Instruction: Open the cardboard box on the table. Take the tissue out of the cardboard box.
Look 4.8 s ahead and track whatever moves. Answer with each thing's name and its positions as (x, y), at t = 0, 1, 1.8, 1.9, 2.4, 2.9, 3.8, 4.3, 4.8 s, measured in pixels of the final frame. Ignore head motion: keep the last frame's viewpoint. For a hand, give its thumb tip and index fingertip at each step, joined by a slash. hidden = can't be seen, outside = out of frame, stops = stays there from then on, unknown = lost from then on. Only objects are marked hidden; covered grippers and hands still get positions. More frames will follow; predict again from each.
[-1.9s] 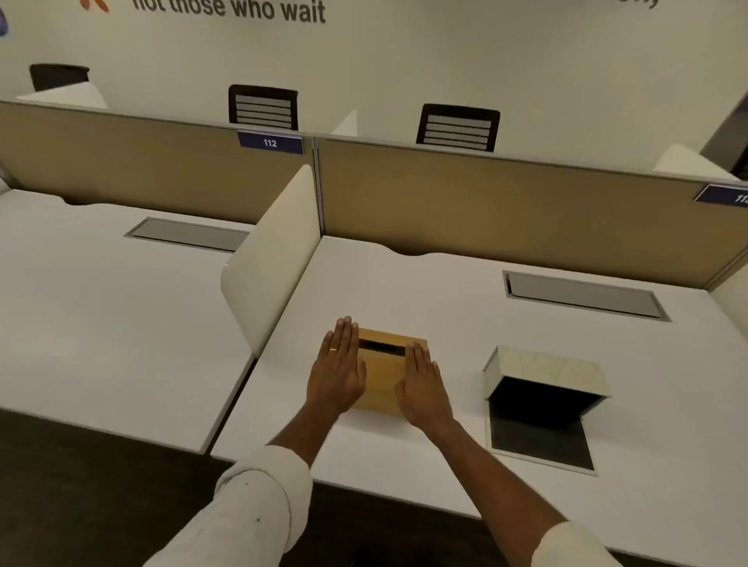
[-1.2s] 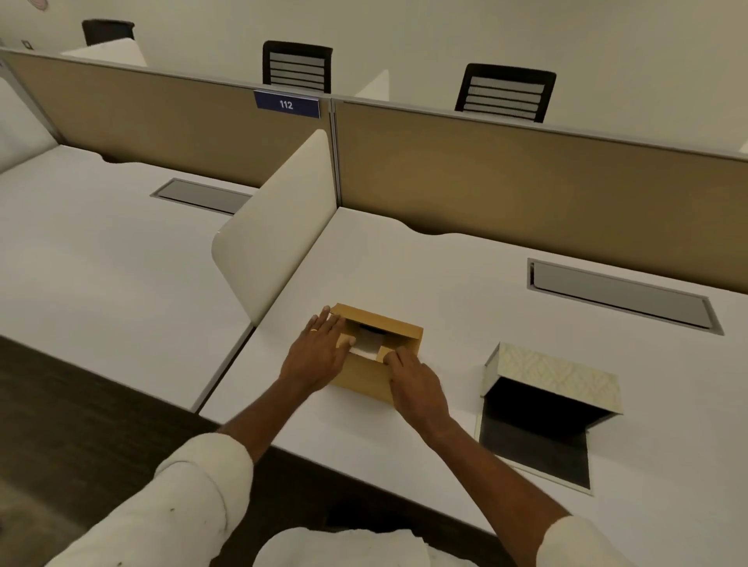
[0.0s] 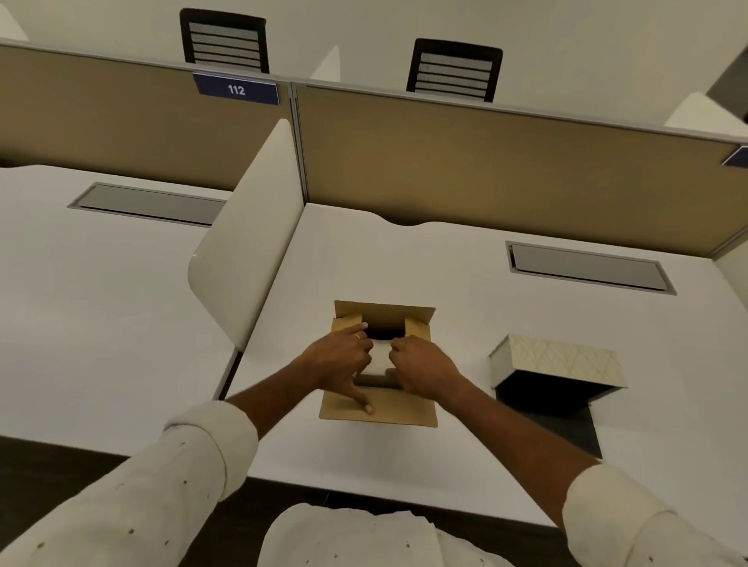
brown cardboard box: (380, 367) (381, 364) (389, 346) stops
stack of white tissues: (380, 359) (380, 359) (382, 359) (383, 360) (387, 385) (389, 386) (380, 346) (382, 324) (384, 317)
left hand: (375, 401)/(358, 368) (348, 391)/(368, 307) (375, 342)/(378, 322) (380, 353)/(374, 322) (396, 380)/(377, 366) (387, 386)/(377, 369) (360, 362)/(365, 325) (357, 340)/(364, 299) (359, 332)/(359, 280)
right hand: (387, 370)/(397, 363) (419, 385)/(408, 308) (396, 349)/(399, 333) (397, 354)/(399, 338) (405, 381)/(403, 374) (403, 386)/(401, 373) (400, 361)/(393, 326) (403, 342)/(399, 305) (405, 338)/(410, 296)

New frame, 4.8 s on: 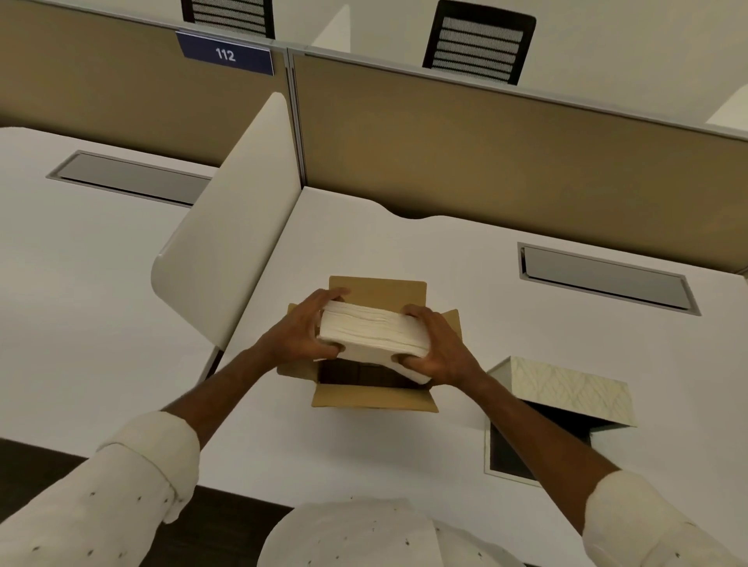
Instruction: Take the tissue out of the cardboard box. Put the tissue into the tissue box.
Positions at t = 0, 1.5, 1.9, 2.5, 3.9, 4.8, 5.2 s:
stack of white tissues: (373, 336) (454, 385) (560, 449) (591, 468) (555, 446) stops
left hand: (344, 351)/(347, 291) (414, 336)/(416, 341) (505, 400)/(496, 402) (539, 437)/(530, 437) (517, 420)/(490, 422) (528, 430)/(501, 416) (518, 426)/(499, 414)
right hand: (394, 360)/(404, 311) (502, 396)/(493, 382) (617, 461)/(602, 430) (636, 471)/(624, 467) (604, 442)/(594, 438) (608, 444)/(604, 441) (608, 443)/(604, 442)

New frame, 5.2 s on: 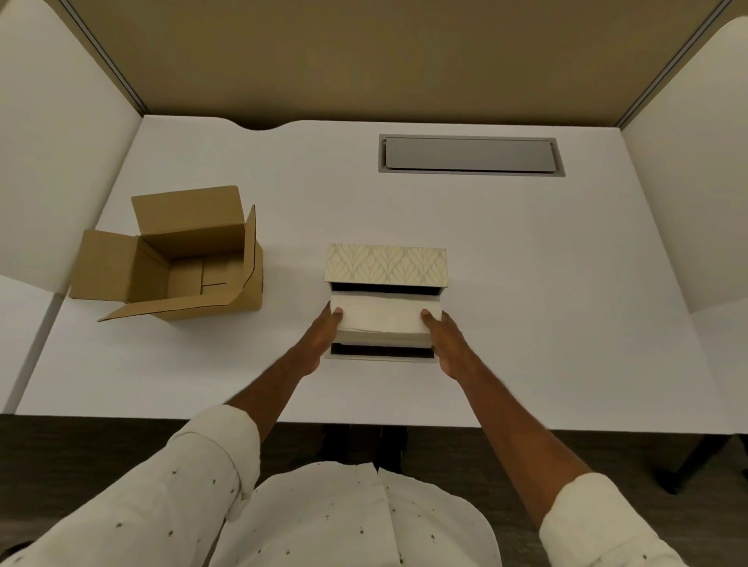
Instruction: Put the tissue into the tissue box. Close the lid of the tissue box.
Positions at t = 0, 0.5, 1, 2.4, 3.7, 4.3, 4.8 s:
stack of white tissues: (383, 319) (384, 319) (387, 320) (373, 337) hidden hidden hidden
cream patterned tissue box: (386, 281) (386, 281) (380, 274) (383, 305) (385, 319) stops
left hand: (338, 308)/(333, 303) (335, 305)/(324, 302) (391, 361)/(392, 318) (374, 381)/(381, 349) (361, 368)/(353, 325) (358, 377)/(353, 336) (369, 364)/(359, 322)
right hand: (425, 307)/(439, 310) (436, 299)/(460, 298) (385, 278)/(389, 239) (386, 321)/(387, 279) (414, 372)/(395, 327) (418, 377)/(394, 336) (395, 362)/(393, 328)

